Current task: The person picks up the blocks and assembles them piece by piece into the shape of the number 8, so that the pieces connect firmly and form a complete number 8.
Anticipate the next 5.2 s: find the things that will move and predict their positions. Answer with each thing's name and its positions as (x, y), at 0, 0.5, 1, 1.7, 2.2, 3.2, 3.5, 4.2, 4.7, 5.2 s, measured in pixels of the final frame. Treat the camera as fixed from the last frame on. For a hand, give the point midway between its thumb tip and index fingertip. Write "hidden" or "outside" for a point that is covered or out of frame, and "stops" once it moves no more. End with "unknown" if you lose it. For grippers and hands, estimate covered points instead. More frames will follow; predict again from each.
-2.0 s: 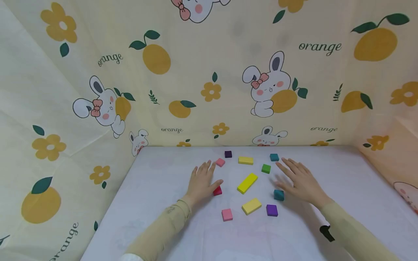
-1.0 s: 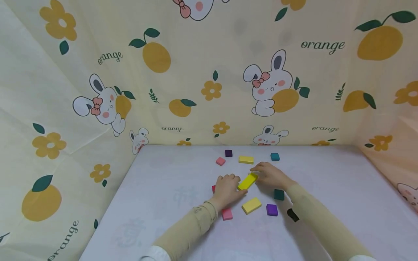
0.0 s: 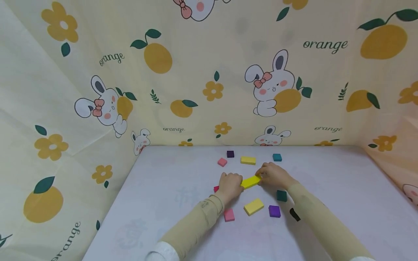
teal square block: (281, 196) (281, 196) (281, 196) (281, 195) (278, 193) (270, 188) stops
right hand: (261, 180) (264, 182) (263, 182) (281, 194) (282, 193) (273, 188) (273, 188) (274, 179) (275, 168) (274, 169)

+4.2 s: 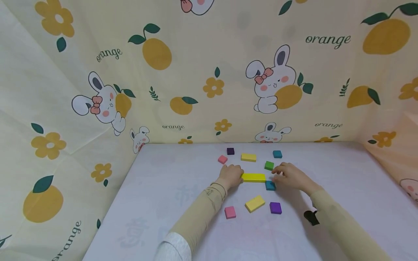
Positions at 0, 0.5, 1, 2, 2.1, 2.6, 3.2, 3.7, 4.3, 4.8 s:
left hand: (247, 177) (247, 177) (247, 177) (247, 177) (247, 177) (246, 177) (245, 178) (242, 176) (227, 177) (221, 190)
right hand: (275, 176) (276, 165) (275, 167) (274, 172) stops

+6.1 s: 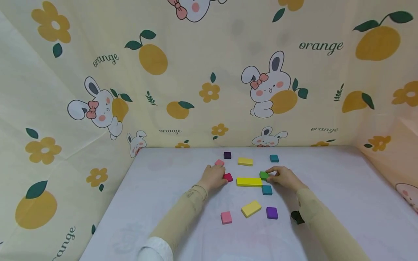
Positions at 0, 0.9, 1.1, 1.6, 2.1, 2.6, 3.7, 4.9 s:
pink square block: (226, 217) (226, 217) (226, 217) (226, 217) (226, 217) (226, 217) (227, 214) (233, 189)
left hand: (229, 180) (233, 175) (233, 175) (233, 175) (231, 196) (227, 218) (227, 215) (233, 190)

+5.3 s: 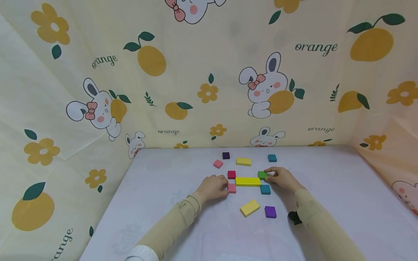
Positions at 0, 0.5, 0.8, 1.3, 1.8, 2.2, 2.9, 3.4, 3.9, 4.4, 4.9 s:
purple square block: (270, 212) (270, 212) (270, 212) (270, 212) (270, 212) (270, 210) (265, 200) (264, 197) stops
left hand: (232, 189) (233, 189) (232, 189) (233, 190) (232, 190) (232, 189) (231, 188) (235, 187) (254, 211) (251, 211) (237, 188)
right hand: (269, 175) (268, 176) (268, 174) (275, 191) (277, 210) (276, 214) (271, 204) stops

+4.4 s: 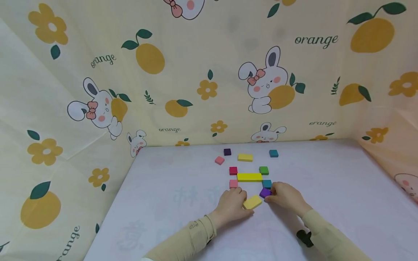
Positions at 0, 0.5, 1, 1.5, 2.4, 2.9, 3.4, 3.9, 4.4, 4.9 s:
pink square block: (219, 160) (219, 160) (219, 160) (219, 160) (219, 166) (219, 178) (225, 193) (235, 196) stops
left hand: (253, 207) (239, 184) (231, 170) (224, 163) (224, 169) (223, 179) (229, 196) (239, 199) stops

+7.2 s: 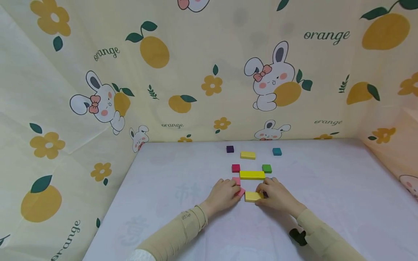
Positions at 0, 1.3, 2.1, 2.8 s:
right hand: (260, 199) (281, 149) (282, 151) (276, 152)

